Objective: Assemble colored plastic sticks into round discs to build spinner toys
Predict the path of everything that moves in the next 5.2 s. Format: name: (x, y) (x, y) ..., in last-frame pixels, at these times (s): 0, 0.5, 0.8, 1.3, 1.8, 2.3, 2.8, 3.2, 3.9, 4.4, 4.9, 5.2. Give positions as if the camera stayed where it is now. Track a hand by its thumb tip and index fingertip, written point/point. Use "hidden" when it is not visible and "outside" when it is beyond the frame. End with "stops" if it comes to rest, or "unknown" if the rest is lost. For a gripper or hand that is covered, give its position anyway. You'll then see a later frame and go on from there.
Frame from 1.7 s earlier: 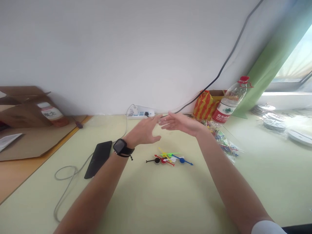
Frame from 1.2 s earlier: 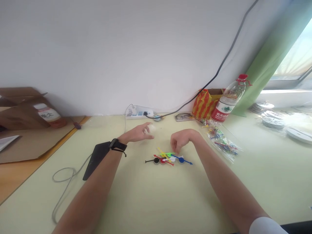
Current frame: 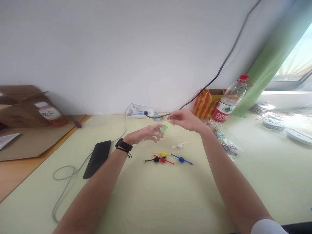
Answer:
small clear plastic bag: (157, 132) (156, 134) (156, 134) (158, 135) (157, 134) (155, 133) (156, 130) (153, 127) (159, 131) (161, 129) (161, 128) (161, 127)
green plastic spinner arrow: (164, 129) (151, 141) (151, 140) (155, 141) (155, 140) (152, 139) (151, 137) (152, 129) (159, 133) (159, 132) (159, 132) hidden
white plastic spinner arrow: (180, 145) (179, 144) (179, 122) (166, 130) (161, 130) (154, 135) hidden hidden hidden hidden hidden hidden
yellow plastic spinner arrow: (163, 154) (163, 154) (163, 154) (163, 154) (163, 154) (163, 154) (163, 154) (163, 154) (169, 115) (166, 118) (165, 118) (158, 130)
left hand: (159, 134)/(167, 128) (157, 134)/(163, 131) (158, 133)/(164, 131) (163, 138)/(172, 130) (162, 138)/(171, 129) (160, 131)/(166, 127) (156, 130)/(159, 130) (157, 134)/(155, 126) (163, 137)/(161, 134) (166, 136)/(165, 131) stops
right hand: (171, 121)/(168, 121) (184, 146)/(185, 144) (183, 123)/(182, 124) (169, 125)/(170, 125) (166, 125)/(167, 124) (164, 123)/(163, 125) (174, 120)/(170, 119) (171, 159)/(169, 155) (177, 112)/(173, 113) (172, 112)/(169, 115) (170, 113)/(168, 114) (169, 114)/(167, 117)

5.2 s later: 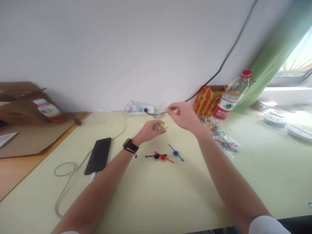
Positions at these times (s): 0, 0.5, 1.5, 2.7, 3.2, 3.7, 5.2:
small clear plastic bag: (160, 124) (158, 127) (158, 129) stops
blue plastic spinner arrow: (175, 153) (175, 153) (165, 115) (158, 128) (161, 128) (161, 128) (158, 130)
red plastic spinner arrow: (163, 157) (163, 157) (163, 157) (163, 157) (163, 157) (163, 157) (161, 130)
black plastic spinner arrow: (156, 156) (156, 156) (156, 156) (156, 156) (156, 156) (156, 156) (163, 123)
left hand: (167, 131)/(165, 126) (162, 133)/(160, 126) (163, 135)/(163, 129) (164, 136)/(163, 133) (164, 134)/(163, 130) (164, 134)/(163, 128) (163, 136)/(162, 132)
right hand: (168, 110)/(167, 114) (171, 149)/(169, 147) (169, 110)/(172, 111) (161, 123)/(161, 127) (162, 118)/(167, 124) (162, 111)/(164, 122) (162, 125)/(166, 122)

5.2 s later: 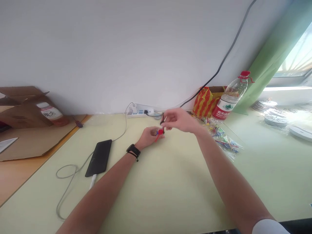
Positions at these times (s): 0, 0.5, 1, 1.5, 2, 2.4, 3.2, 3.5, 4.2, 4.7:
red plastic spinner arrow: (161, 131) (159, 121) (157, 131) (156, 131) (157, 131) (157, 131) (159, 134) (159, 131) (161, 132) (161, 130)
black plastic spinner arrow: (163, 125) (160, 115) (162, 120) (163, 122) (164, 120) (162, 122) (156, 128) (156, 131) (157, 135) (157, 132)
left hand: (164, 137)/(162, 133) (165, 137)/(164, 132) (165, 136)/(160, 136) (165, 135)/(162, 135) (165, 138)/(163, 132) (165, 138)/(163, 133) (165, 138)/(158, 138) (165, 135)/(163, 134) (161, 125)/(165, 129) (159, 119)/(166, 118)
right hand: (161, 126)/(165, 123) (161, 119)/(161, 119) (162, 120)/(161, 121) (162, 119)/(161, 122) (165, 116)/(164, 118) (165, 118)/(163, 119) (162, 126)/(158, 127) (161, 125)/(161, 124) (165, 130)/(161, 128) (165, 125)/(165, 124)

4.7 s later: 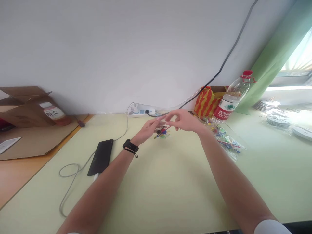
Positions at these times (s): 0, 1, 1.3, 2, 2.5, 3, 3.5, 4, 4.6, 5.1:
small clear plastic bag: (162, 130) (164, 126) (164, 124) (165, 129) (165, 125) (164, 128) (162, 132) (163, 131) (160, 133) (160, 135)
red plastic spinner arrow: (163, 129) (164, 123) (164, 124) (165, 126) (166, 128) (164, 131) (162, 132) (163, 130) (161, 133) (162, 134)
left hand: (161, 118)/(168, 118) (167, 127)/(170, 122) (167, 133)/(166, 130) (164, 133)/(165, 127) (160, 120)/(162, 117) (160, 120)/(161, 121) (162, 120)/(163, 122) (160, 122)/(161, 121) (160, 127)/(159, 129) (161, 125)/(162, 127)
right hand: (166, 125)/(166, 124) (169, 122)/(170, 123) (170, 113)/(172, 110) (171, 133)/(169, 124) (168, 117)/(170, 120) (165, 122)/(167, 117) (160, 129)/(161, 118) (160, 126)/(164, 124) (164, 128)/(164, 123) (163, 129)/(162, 123)

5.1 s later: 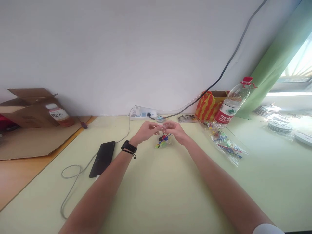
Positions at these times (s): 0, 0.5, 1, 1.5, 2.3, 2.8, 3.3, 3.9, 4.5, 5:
small clear plastic bag: (162, 138) (163, 136) (162, 140) (162, 136) (163, 136) (163, 134) (165, 138) (165, 138) (162, 136) (165, 128)
green plastic spinner arrow: (162, 144) (163, 143) (163, 148) (163, 142) (165, 143) (164, 139) (164, 144) (165, 145) (162, 144) (164, 137)
blue plastic spinner arrow: (166, 138) (166, 137) (165, 141) (164, 138) (167, 136) (166, 136) (166, 139) (166, 140) (164, 138) (166, 132)
red plastic spinner arrow: (164, 137) (163, 136) (162, 141) (162, 137) (165, 136) (163, 135) (163, 137) (164, 139) (161, 137) (164, 130)
black plastic spinner arrow: (160, 139) (160, 137) (159, 142) (159, 138) (162, 137) (160, 136) (160, 139) (161, 140) (158, 138) (160, 132)
left hand: (163, 128)/(164, 130) (161, 126)/(160, 128) (161, 127)/(161, 127) (161, 124)/(161, 124) (160, 124)/(160, 124) (161, 123)/(162, 128) (160, 134)/(160, 131) (161, 141)/(159, 141) (159, 126)/(159, 125) (160, 120)/(158, 119)
right hand: (165, 132)/(164, 126) (165, 131)/(165, 129) (163, 133)/(164, 128) (164, 130)/(164, 124) (166, 129)/(167, 125) (163, 131)/(166, 129) (166, 132)/(167, 129) (168, 123)/(169, 124) (170, 126)/(169, 124) (174, 120)/(172, 117)

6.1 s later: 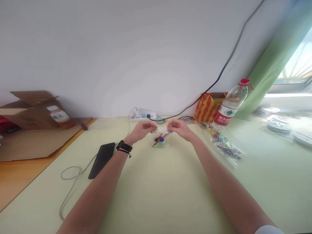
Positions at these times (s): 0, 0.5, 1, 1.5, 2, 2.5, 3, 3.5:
small clear plastic bag: (161, 136) (161, 136) (161, 133) (162, 133) (160, 132) (161, 131) (161, 130) (162, 128)
green plastic spinner arrow: (160, 144) (161, 143) (161, 140) (162, 139) (160, 138) (161, 137) (161, 136) (162, 134)
blue plastic spinner arrow: (162, 140) (162, 139) (162, 137) (163, 135) (162, 134) (161, 133) (162, 131) (164, 130)
red plastic spinner arrow: (160, 138) (160, 138) (160, 135) (161, 134) (160, 133) (159, 132) (160, 129) (162, 129)
black plastic spinner arrow: (156, 140) (157, 139) (157, 136) (158, 135) (156, 134) (156, 133) (156, 131) (158, 130)
right hand: (167, 129)/(168, 128) (167, 130)/(165, 126) (169, 127)/(167, 122) (170, 125)/(169, 126) (167, 125)/(167, 124) (168, 126)/(167, 121) (169, 123)/(168, 121) (168, 124)/(167, 118)

